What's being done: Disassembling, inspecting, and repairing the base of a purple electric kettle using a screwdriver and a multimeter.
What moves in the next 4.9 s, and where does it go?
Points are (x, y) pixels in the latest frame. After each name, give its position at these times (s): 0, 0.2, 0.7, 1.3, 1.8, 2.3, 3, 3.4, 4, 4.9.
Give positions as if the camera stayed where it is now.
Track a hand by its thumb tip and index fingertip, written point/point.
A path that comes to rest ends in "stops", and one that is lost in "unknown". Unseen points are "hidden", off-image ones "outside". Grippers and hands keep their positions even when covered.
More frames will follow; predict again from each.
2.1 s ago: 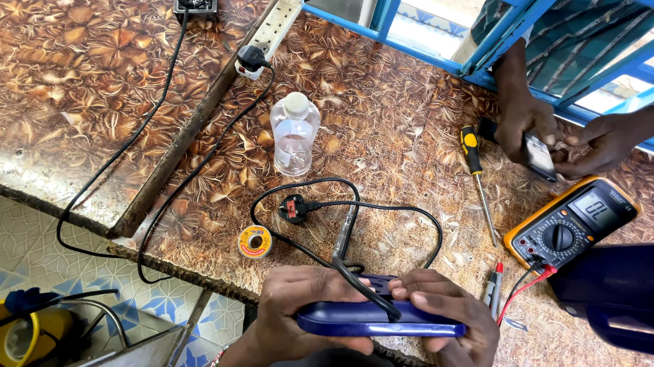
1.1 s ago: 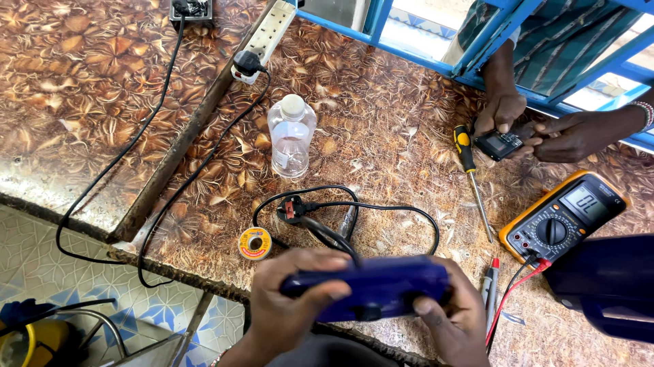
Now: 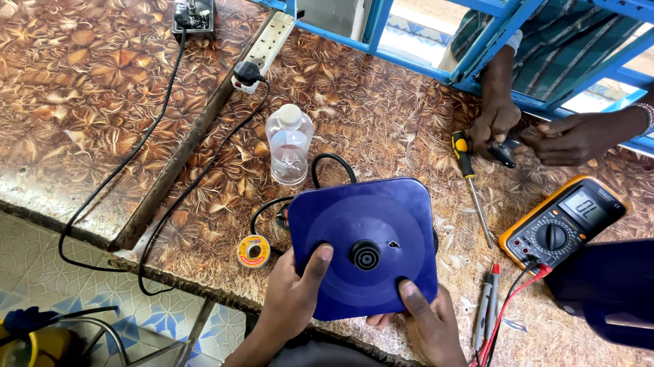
left hand: (327, 250)/(334, 249) (330, 247)/(285, 197) (359, 262)/(354, 234) (367, 268)/(355, 243) (370, 274)/(352, 250) (369, 275)/(356, 246) (364, 277)/(352, 249) (364, 277)/(334, 231) (351, 278)/(354, 258) (352, 280)/(356, 256)
right hand: (402, 282)/(377, 288) (397, 279)/(373, 295) (389, 281)/(373, 284) (397, 286)/(381, 288) (396, 293)/(383, 291) (396, 292)/(380, 286) (394, 298)/(388, 292) (393, 292)/(377, 296) (414, 286)/(393, 278) (415, 292)/(404, 274)

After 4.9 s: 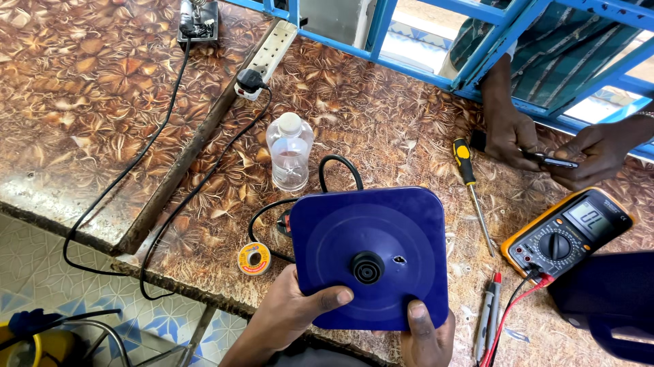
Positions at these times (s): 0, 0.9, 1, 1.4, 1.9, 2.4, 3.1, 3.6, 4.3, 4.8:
purple kettle base with cord: (369, 259) (369, 258) (369, 258) (369, 258) (367, 256) (376, 268) (369, 272) (398, 277) (432, 277) (445, 269)
left hand: (350, 292)/(355, 267) (352, 291)/(355, 264) (351, 292)/(356, 266) (351, 293)/(355, 264) (348, 282)/(352, 276) (356, 295)/(349, 291) (326, 271)/(341, 276) (296, 266)/(324, 233) (377, 275)/(391, 214) (392, 256)/(406, 221)
right hand: (414, 304)/(404, 285) (417, 306)/(420, 288) (416, 306)/(416, 285) (417, 306)/(418, 285) (410, 292)/(397, 277) (434, 281)/(411, 257) (455, 278)/(454, 244) (426, 291)/(427, 266) (433, 293)/(444, 266) (445, 289)/(450, 278)

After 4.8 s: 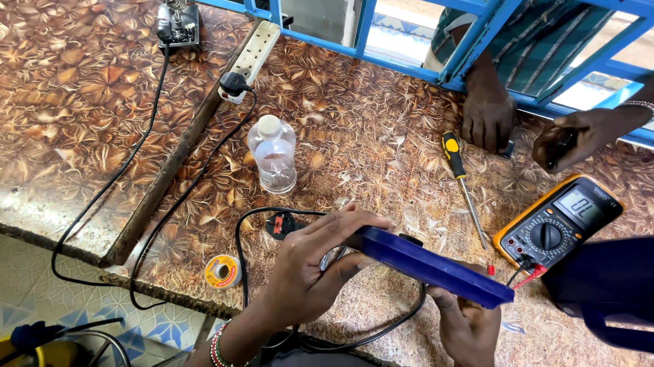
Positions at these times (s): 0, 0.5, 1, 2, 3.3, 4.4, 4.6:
purple kettle base with cord: (429, 266) (432, 255) (434, 241) (397, 270) (346, 295) (370, 233) (368, 237)
solder spool with orange label: (223, 271) (223, 271) (172, 227) (186, 224) stops
left hand: (366, 257)/(383, 221) (259, 279)/(224, 227) (208, 224)/(175, 202) (330, 268)/(347, 241) (313, 316)/(319, 274) (349, 289)/(361, 268) (347, 292)/(350, 272)
right hand: (433, 285)/(439, 273) (439, 282)/(453, 302) (444, 278)/(465, 297) (441, 296)/(439, 265) (376, 319)/(376, 287) (422, 266)/(412, 243) (409, 270)/(399, 249)

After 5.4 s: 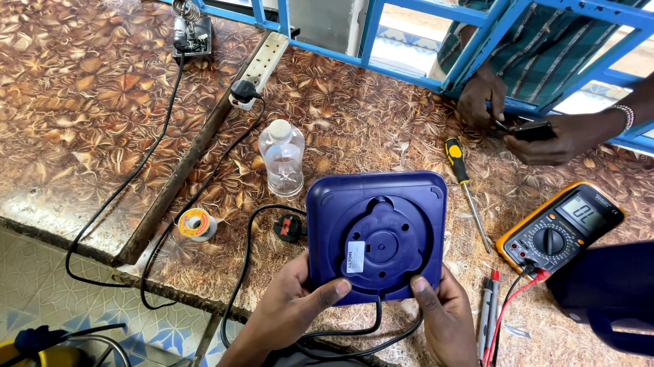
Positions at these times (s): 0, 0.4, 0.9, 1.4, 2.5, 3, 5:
purple kettle base with cord: (376, 238) (374, 238) (372, 240) (367, 238) (354, 245) stops
left hand: (346, 283)/(355, 257) (342, 284)/(350, 263) (351, 282)/(343, 272) (342, 275)/(340, 258) (335, 288)/(311, 282) (233, 233)/(232, 223) (124, 173)/(121, 176)
right hand: (413, 277)/(406, 262) (411, 276)/(402, 262) (410, 267)/(416, 250) (421, 270)/(421, 258) (389, 269)/(407, 253) (418, 268)/(419, 251) (422, 261)/(420, 247)

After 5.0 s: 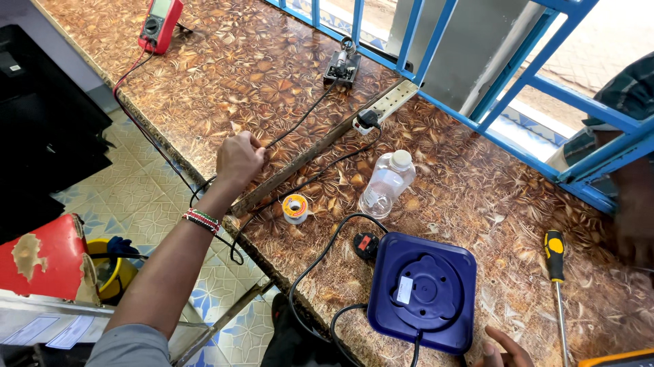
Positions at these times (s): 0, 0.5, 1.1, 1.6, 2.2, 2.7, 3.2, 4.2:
left hand: (263, 151)/(260, 153) (269, 142)/(273, 144) (252, 138)/(251, 151) (380, 321)/(371, 330) (416, 342)/(414, 361) (390, 299)/(394, 306) (398, 286)/(389, 284) (399, 291)/(395, 296)

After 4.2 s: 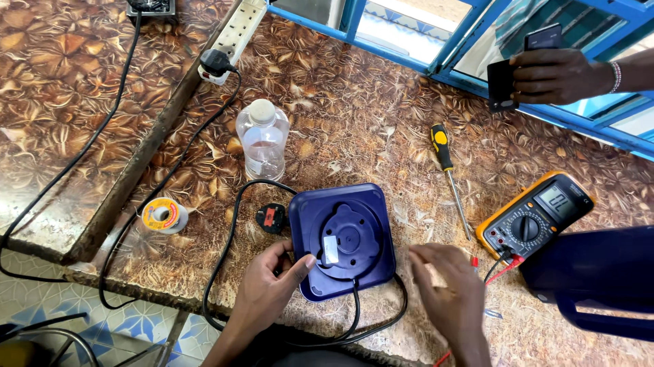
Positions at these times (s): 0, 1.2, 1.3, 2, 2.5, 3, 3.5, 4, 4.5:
yellow and black screwdriver: (450, 174) (492, 293) (479, 304) (436, 316) (473, 290) (485, 294) stops
left hand: (311, 258)/(311, 260) (310, 265)/(308, 265) (310, 265)/(309, 264) (309, 265)/(309, 261) (333, 290)/(327, 257) (346, 290)/(348, 274) stops
right hand: (413, 260)/(410, 247) (422, 272)/(394, 268) (409, 280)/(384, 272) (377, 291)/(365, 278) (400, 276)/(378, 277) (410, 281)/(385, 282) stops

